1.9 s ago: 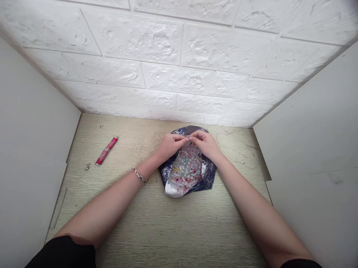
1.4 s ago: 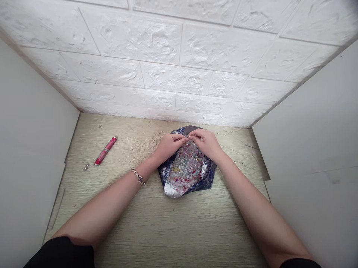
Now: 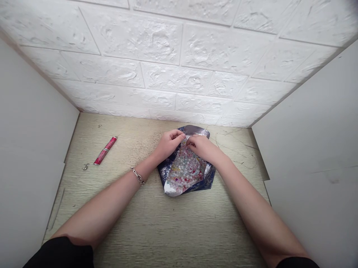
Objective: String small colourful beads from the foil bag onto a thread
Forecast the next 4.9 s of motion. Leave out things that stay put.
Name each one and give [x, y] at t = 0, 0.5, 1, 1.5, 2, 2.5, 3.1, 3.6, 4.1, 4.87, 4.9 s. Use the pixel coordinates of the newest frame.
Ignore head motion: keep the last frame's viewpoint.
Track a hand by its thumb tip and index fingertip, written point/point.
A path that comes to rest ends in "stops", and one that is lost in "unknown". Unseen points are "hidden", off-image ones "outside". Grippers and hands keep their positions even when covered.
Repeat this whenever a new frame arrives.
left hand: [185, 135]/[184, 140] [186, 135]/[184, 140] [186, 135]/[184, 139] [186, 136]/[184, 140] [186, 136]/[185, 141] [186, 136]/[185, 140] [188, 139]/[187, 143] [189, 141]/[189, 143] [190, 143]/[192, 144] stops
right hand: [190, 145]/[187, 148] [193, 146]/[187, 145] [206, 145]/[198, 147] [206, 142]/[197, 143] [198, 141]/[196, 145] [194, 137]/[193, 140] [193, 135]/[191, 133] stops

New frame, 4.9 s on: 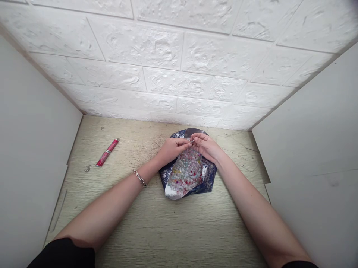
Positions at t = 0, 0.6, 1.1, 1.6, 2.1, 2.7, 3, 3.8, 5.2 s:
thin thread with strung beads: [191, 143] [190, 143] [184, 140] stops
left hand: [191, 145]/[193, 146] [190, 144]/[193, 145] [185, 140]/[181, 146] [190, 142]/[190, 145] [188, 140]/[189, 143] [187, 141]/[187, 143] [185, 142]/[186, 144] stops
right hand: [194, 139]/[193, 137] [194, 140]/[192, 137] [193, 140]/[192, 137] [193, 140]/[192, 137] [192, 138]/[189, 138] [189, 141]/[187, 139] stops

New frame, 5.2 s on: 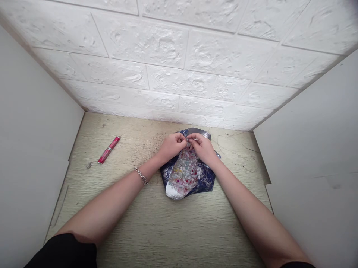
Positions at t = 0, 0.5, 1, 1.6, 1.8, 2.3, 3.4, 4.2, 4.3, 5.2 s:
left hand: [186, 141]/[185, 145] [185, 142]/[185, 145] [186, 140]/[186, 143] [188, 139]/[190, 142] [189, 139]/[190, 140] [188, 136]/[189, 142] stops
right hand: [190, 141]/[187, 139] [191, 141]/[186, 139] [191, 140]/[186, 139] [191, 139]/[186, 139] [190, 139]/[186, 138] [191, 138]/[190, 140] [207, 156]/[197, 158] [203, 156]/[194, 153] [205, 155]/[195, 151] [202, 148]/[193, 145]

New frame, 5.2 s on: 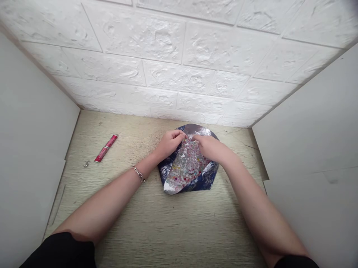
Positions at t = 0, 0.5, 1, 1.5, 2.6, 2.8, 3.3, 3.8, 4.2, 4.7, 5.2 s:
thin thread with strung beads: [186, 138] [185, 139] [183, 138] [184, 138] [181, 137] [181, 137] [180, 134] stops
left hand: [185, 135]/[187, 140] [185, 134]/[187, 140] [184, 133]/[186, 139] [184, 133]/[186, 138] [179, 130]/[179, 134] stops
right hand: [201, 145]/[192, 142] [194, 144]/[188, 145] [192, 145]/[185, 145] [190, 144]/[182, 141] [188, 139]/[186, 143] [188, 139]/[186, 141] [177, 181]/[172, 185] [173, 186]/[172, 188] [173, 167]/[179, 171] [180, 176]/[179, 179] [200, 159]/[196, 162]

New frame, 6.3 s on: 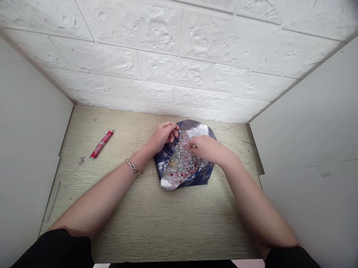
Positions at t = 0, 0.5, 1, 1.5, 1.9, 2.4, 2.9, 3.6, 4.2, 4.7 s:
small purple bead: hidden hidden hidden hidden [185, 152] [195, 138] [193, 131] [183, 129] hidden hidden
small dark red bead: hidden hidden hidden hidden hidden [193, 147] [191, 141] [191, 138] stops
left hand: [177, 125]/[179, 130] [177, 125]/[179, 130] [177, 126]/[179, 130] [177, 126]/[179, 130] [177, 126]/[179, 130] [177, 126]/[179, 131] [177, 126]/[178, 131] [183, 129]/[178, 136] [183, 129]/[184, 132] [184, 129]/[186, 131]
right hand: [194, 150]/[192, 154] [189, 155]/[187, 160] [190, 153]/[188, 157] [192, 152]/[188, 155] [189, 154]/[187, 156] [195, 138]/[191, 140] [191, 126]/[190, 132] [185, 131]/[182, 131] [194, 122]/[192, 131] [193, 129]/[191, 129]

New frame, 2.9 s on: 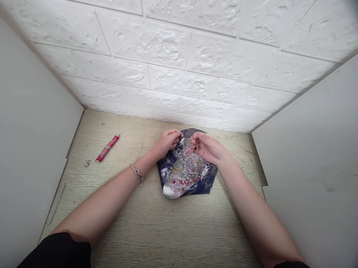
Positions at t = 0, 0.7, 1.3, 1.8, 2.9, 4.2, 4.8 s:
thin thread with strung beads: [182, 135] [186, 136] [188, 137] [189, 137] [190, 137] [190, 139] [191, 142]
small purple bead: [197, 138] [187, 136] hidden hidden hidden hidden hidden
small dark red bead: [195, 148] [195, 146] [195, 144] [194, 145] [193, 141] [192, 140] [192, 143]
left hand: [182, 133]/[183, 138] [187, 136]/[183, 143] [188, 137]/[188, 139] [189, 136]/[190, 138] [188, 137]/[190, 137] [190, 139]/[192, 139] [192, 142]/[193, 142]
right hand: [196, 134]/[194, 140] [189, 138]/[187, 138] [198, 130]/[196, 139] [197, 137]/[195, 137] [195, 138]/[196, 134] [194, 138]/[193, 137] [194, 136]/[191, 138]

